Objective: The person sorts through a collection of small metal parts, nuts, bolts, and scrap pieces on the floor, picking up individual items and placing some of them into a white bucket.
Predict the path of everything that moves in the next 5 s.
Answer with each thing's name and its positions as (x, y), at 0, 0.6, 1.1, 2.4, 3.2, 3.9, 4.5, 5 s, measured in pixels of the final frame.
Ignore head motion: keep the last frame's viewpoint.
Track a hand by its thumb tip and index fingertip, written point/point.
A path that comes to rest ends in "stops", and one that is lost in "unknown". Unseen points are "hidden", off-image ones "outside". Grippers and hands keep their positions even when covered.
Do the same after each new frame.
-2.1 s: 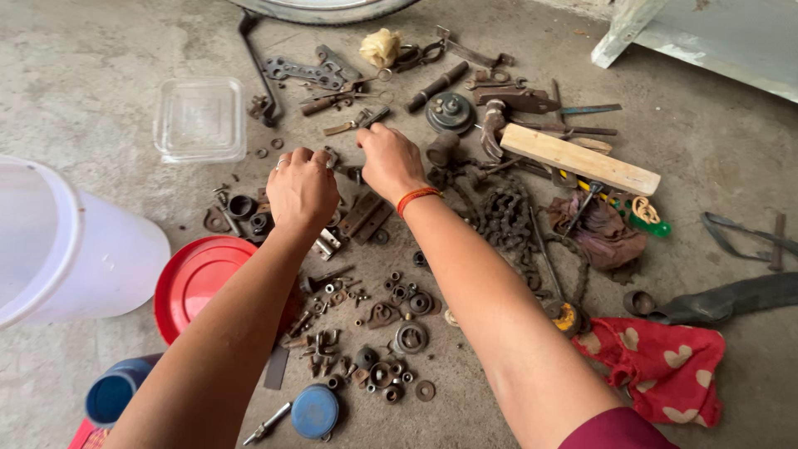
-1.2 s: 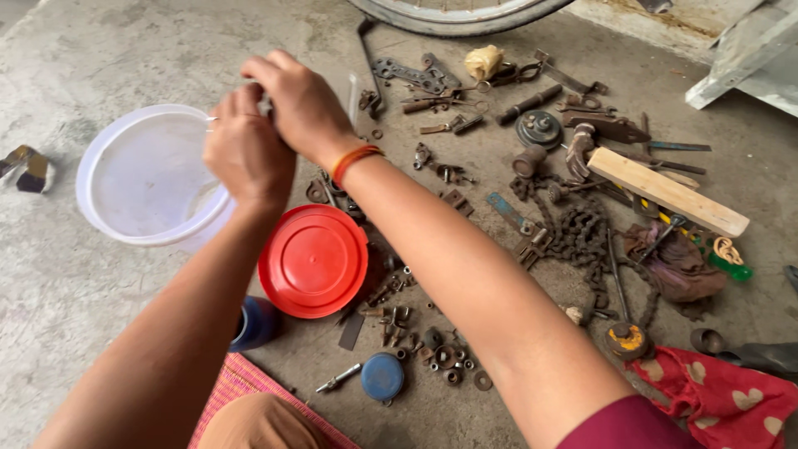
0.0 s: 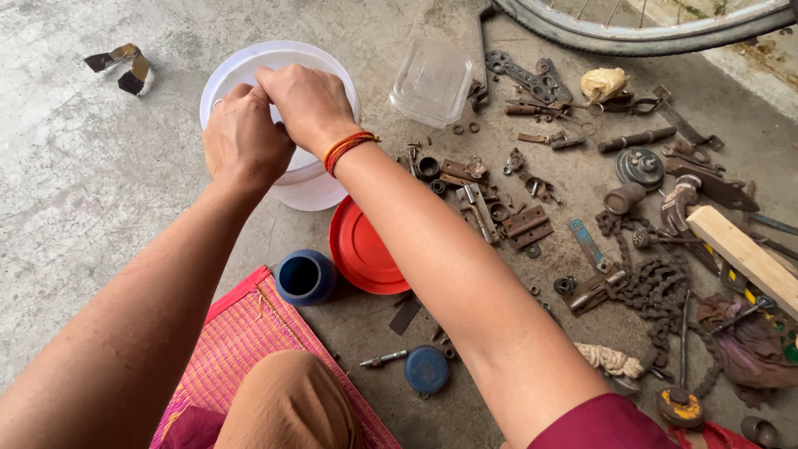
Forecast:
dark rusty metal clamp: (537, 187) (537, 187) hidden hidden (519, 156) (488, 120) (408, 79) (300, 63)
left hand: (283, 124)/(273, 104) (321, 94)/(320, 65) (484, 176)/(505, 122) (521, 178)/(522, 169) (512, 161)/(516, 153) (472, 125)/(478, 118) (390, 79)/(395, 81) (257, 71)/(273, 64)
right hand: (279, 97)/(274, 98) (329, 79)/(323, 59) (515, 148)/(514, 134) (537, 169)/(532, 167) (540, 160)/(533, 152) (505, 125)/(503, 116) (423, 76)/(424, 63) (298, 56)/(301, 39)

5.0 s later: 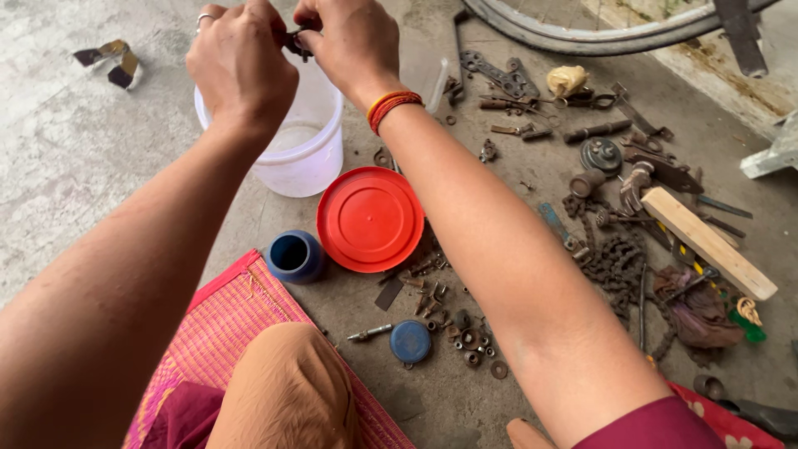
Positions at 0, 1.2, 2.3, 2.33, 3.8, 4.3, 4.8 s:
small metal bolt fitting: (487, 151) (487, 151) hidden hidden (498, 143) (491, 128) (457, 89)
left hand: (259, 45)/(274, 39) (250, 104)/(257, 106) (469, 115)/(474, 111) (472, 118)/(478, 113) (485, 140)/(487, 130) (480, 132)/(474, 119) (448, 95)/(438, 82)
right hand: (297, 33)/(301, 16) (277, 107)/(274, 106) (481, 114)/(482, 113) (486, 117)/(486, 116) (509, 148)/(506, 127) (498, 133)/(503, 114) (463, 90)/(465, 70)

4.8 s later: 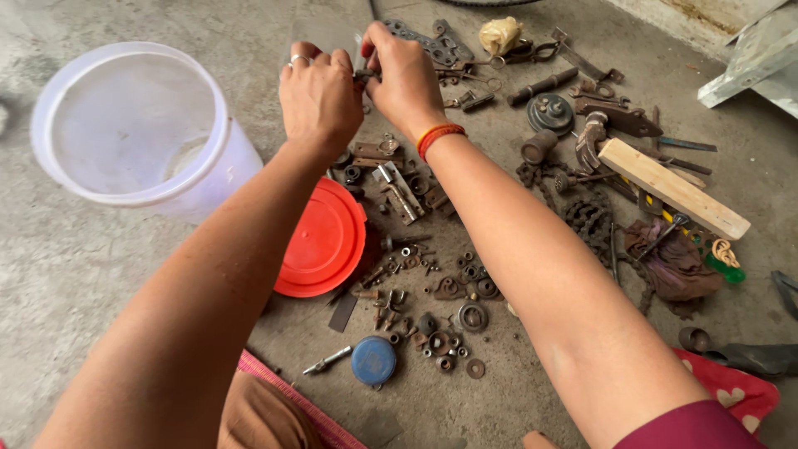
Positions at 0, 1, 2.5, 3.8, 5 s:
small metal bolt fitting: (363, 76) (146, 118) hidden hidden hidden
left hand: (356, 85)/(341, 71) (164, 121)/(138, 123) (287, 120)/(280, 102) (451, 157)/(459, 149) (417, 131)/(420, 124)
right hand: (372, 76)/(367, 53) (173, 98)/(147, 79) (303, 100)/(292, 97) (480, 158)/(466, 148) (442, 134)/(437, 127)

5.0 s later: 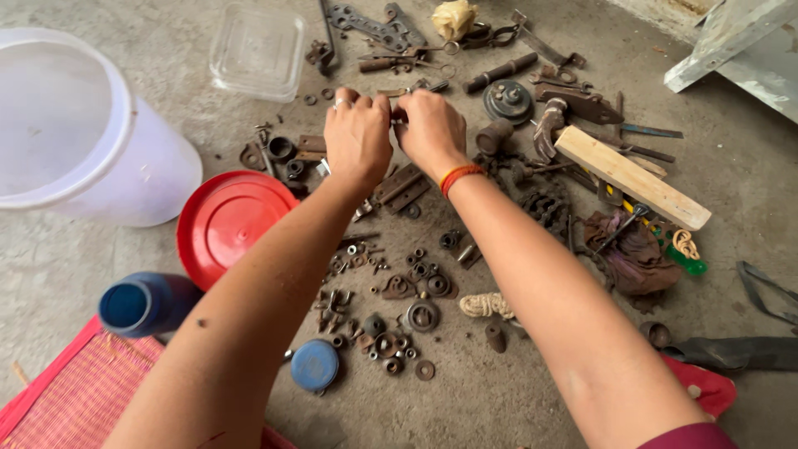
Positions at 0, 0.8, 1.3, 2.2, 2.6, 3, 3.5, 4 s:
left hand: (377, 121)/(380, 113) (116, 97)/(127, 89) (38, 149)/(48, 149) (278, 124)/(281, 114) (324, 143)/(330, 133) (332, 143)/(337, 135) (327, 132)/(324, 127) (232, 87)/(233, 81)
right hand: (404, 123)/(398, 117) (155, 79)/(144, 82) (88, 154)/(74, 144) (311, 121)/(302, 112) (351, 135)/(340, 125) (360, 134)/(347, 129) (349, 126)/(342, 121) (256, 83)/(256, 80)

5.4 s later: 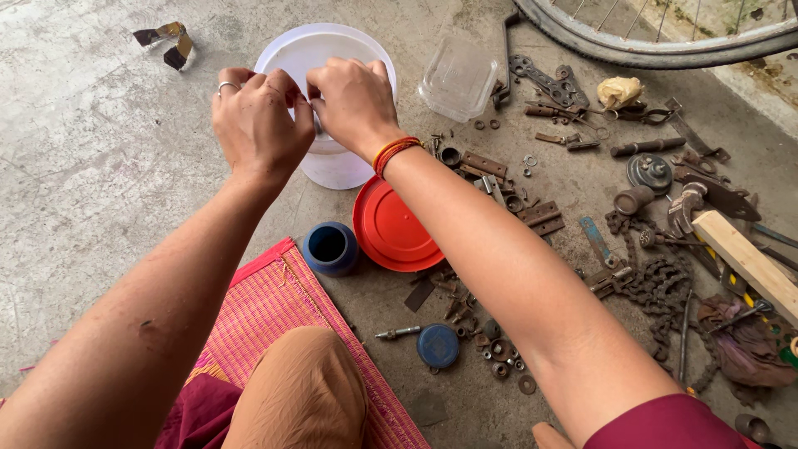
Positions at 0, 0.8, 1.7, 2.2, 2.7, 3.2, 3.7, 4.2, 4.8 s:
black metal bearing cup: hidden hidden (437, 151) (437, 151) (446, 143) (453, 96) (385, 14) (315, 66) (329, 96)
left hand: (297, 99)/(291, 102) (382, 85)/(382, 81) (422, 150)/(429, 145) (422, 145)/(427, 142) (429, 142)/(430, 139) (449, 133)/(435, 128) (414, 69)/(403, 61) (316, 76)/(308, 74) (308, 92)/(295, 91)
right hand: (319, 100)/(317, 101) (391, 82)/(394, 81) (448, 159)/(441, 145) (448, 159)/(443, 153) (456, 146)/(453, 144) (464, 98)/(460, 96) (397, 13)/(394, 13) (328, 60)/(323, 65) (327, 106)/(326, 116)

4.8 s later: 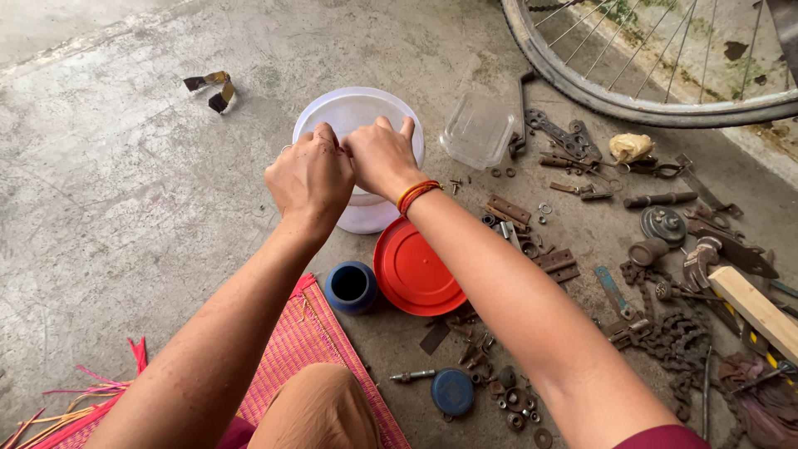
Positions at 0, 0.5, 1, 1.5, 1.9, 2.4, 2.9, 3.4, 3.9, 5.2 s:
black metal bearing cup: (355, 149) (362, 168) (362, 168) (362, 168) (362, 168) (362, 168) (362, 168) (362, 168) (362, 168) hidden
shiny steel hinge: (507, 233) (507, 233) (507, 233) (507, 233) (507, 233) (513, 245) (520, 236) hidden hidden (330, 184)
rusty brown hinge: (557, 266) (557, 266) (557, 266) (557, 266) (557, 266) (537, 252) (519, 240) (519, 188) (410, 127) hidden
narrow rusty hinge plate: (509, 211) (509, 211) (509, 211) (509, 211) (509, 211) (509, 211) (509, 211) (493, 170) (380, 104) hidden
left hand: (338, 147)/(326, 145) (331, 132)/(327, 130) (346, 157)/(339, 140) (431, 157)/(431, 146) (478, 218)/(488, 205) (480, 235)/(483, 216) (494, 223)/(495, 217) (491, 166)/(485, 163) (355, 87)/(352, 85) (411, 134)/(411, 135)
right hand: (353, 158)/(351, 166) (352, 150)/(354, 148) (373, 165)/(367, 152) (464, 147)/(460, 139) (537, 212)/(535, 208) (501, 250)/(504, 231) (505, 256)/(514, 229) (492, 192)/(497, 172) (405, 136)/(416, 120) (436, 144)/(435, 137)

